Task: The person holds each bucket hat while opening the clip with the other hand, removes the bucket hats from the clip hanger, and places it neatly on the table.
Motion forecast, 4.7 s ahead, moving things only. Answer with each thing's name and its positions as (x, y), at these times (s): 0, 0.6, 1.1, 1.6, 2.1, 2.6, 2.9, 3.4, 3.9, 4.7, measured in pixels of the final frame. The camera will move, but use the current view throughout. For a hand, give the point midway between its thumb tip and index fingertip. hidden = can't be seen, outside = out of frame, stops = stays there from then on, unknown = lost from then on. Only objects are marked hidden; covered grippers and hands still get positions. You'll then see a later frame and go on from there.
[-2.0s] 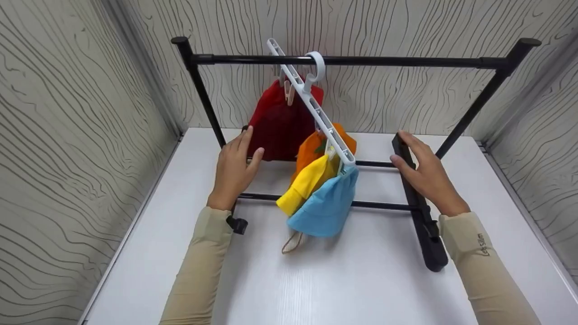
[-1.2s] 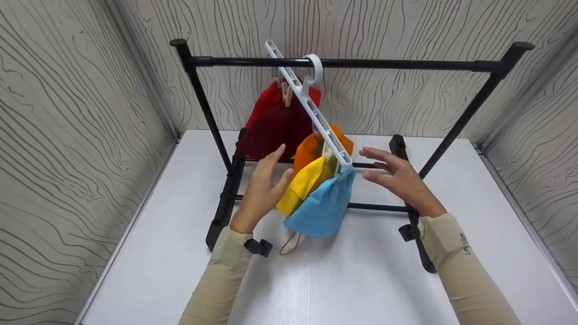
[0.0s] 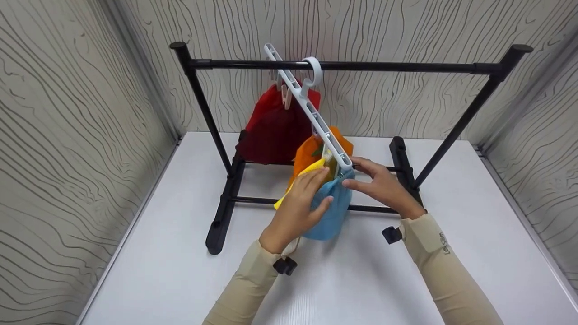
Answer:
right hand: (350, 178) (344, 180) (338, 180) stops

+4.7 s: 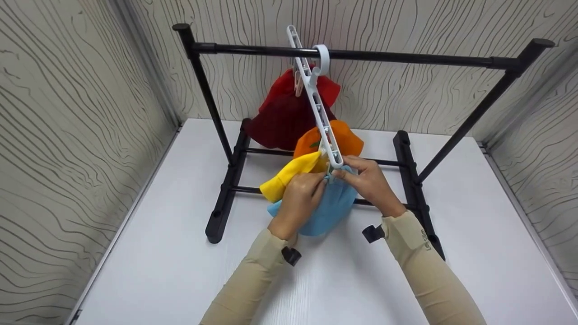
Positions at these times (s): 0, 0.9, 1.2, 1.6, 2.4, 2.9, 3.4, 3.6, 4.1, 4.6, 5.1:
light blue bucket hat: (325, 207) (326, 210) (326, 210) (324, 211) (321, 216) (317, 216) (309, 216) (307, 215) (304, 216) (297, 214) (288, 214)
left hand: (336, 186) (333, 190) (333, 193) (330, 194) (328, 198) (322, 200) (314, 200) (311, 200) (307, 200) (300, 199) (289, 194)

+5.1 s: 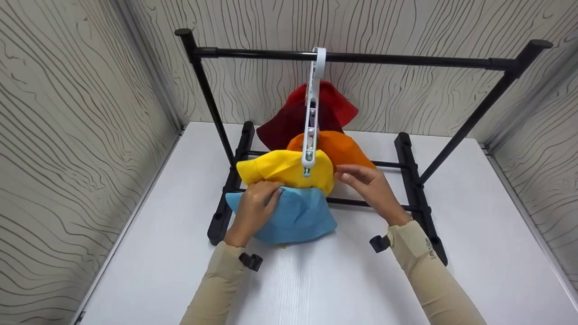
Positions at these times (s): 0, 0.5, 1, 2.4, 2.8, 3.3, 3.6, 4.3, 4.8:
light blue bucket hat: (289, 216) (279, 215) (269, 213) (246, 211) (241, 211) (234, 211) (228, 210) (223, 209) (217, 207)
left hand: (290, 196) (279, 194) (267, 194) (238, 194) (230, 193) (220, 194) (215, 193) (207, 190) (200, 186)

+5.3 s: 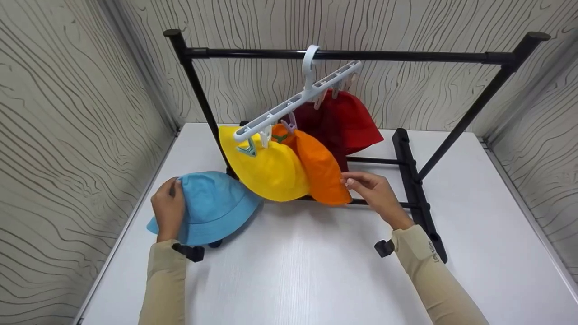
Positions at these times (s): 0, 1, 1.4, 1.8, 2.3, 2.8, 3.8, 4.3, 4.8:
light blue bucket hat: (210, 209) (191, 203) (191, 205) (192, 207) (192, 210) (192, 212) (183, 220) stops
left hand: (187, 187) (163, 194) (161, 200) (159, 206) (156, 214) (154, 222) (164, 210) (180, 188) (201, 173)

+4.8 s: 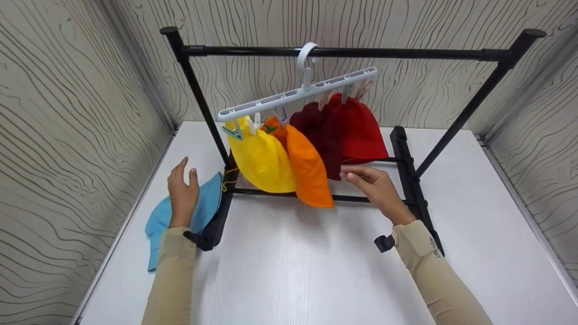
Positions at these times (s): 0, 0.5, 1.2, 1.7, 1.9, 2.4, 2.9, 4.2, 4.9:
yellow bucket hat: (262, 158) (262, 158) (262, 158) (262, 158) (264, 159) (265, 160) (267, 162) (276, 170) (285, 177)
left hand: (199, 171) (216, 149) (234, 137) (245, 135) (247, 134) (250, 135) (254, 135) (267, 152) (282, 160)
right hand: (352, 181) (343, 178) (320, 164) (309, 160) (307, 159) (299, 159) (293, 155) (293, 148) (298, 147)

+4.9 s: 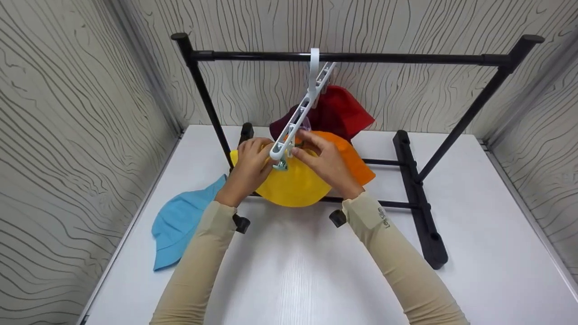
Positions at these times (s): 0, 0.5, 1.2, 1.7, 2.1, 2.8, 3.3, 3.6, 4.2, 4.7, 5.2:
yellow bucket hat: (289, 179) (292, 181) (295, 182) (299, 185) (300, 185) (301, 187) (303, 189) (303, 190) (302, 191) stops
left hand: (287, 162) (296, 163) (298, 165) (300, 167) (302, 167) (303, 168) (304, 170) (304, 172) (302, 175) (300, 176) (297, 177)
right hand: (302, 149) (304, 151) (308, 153) (311, 152) stops

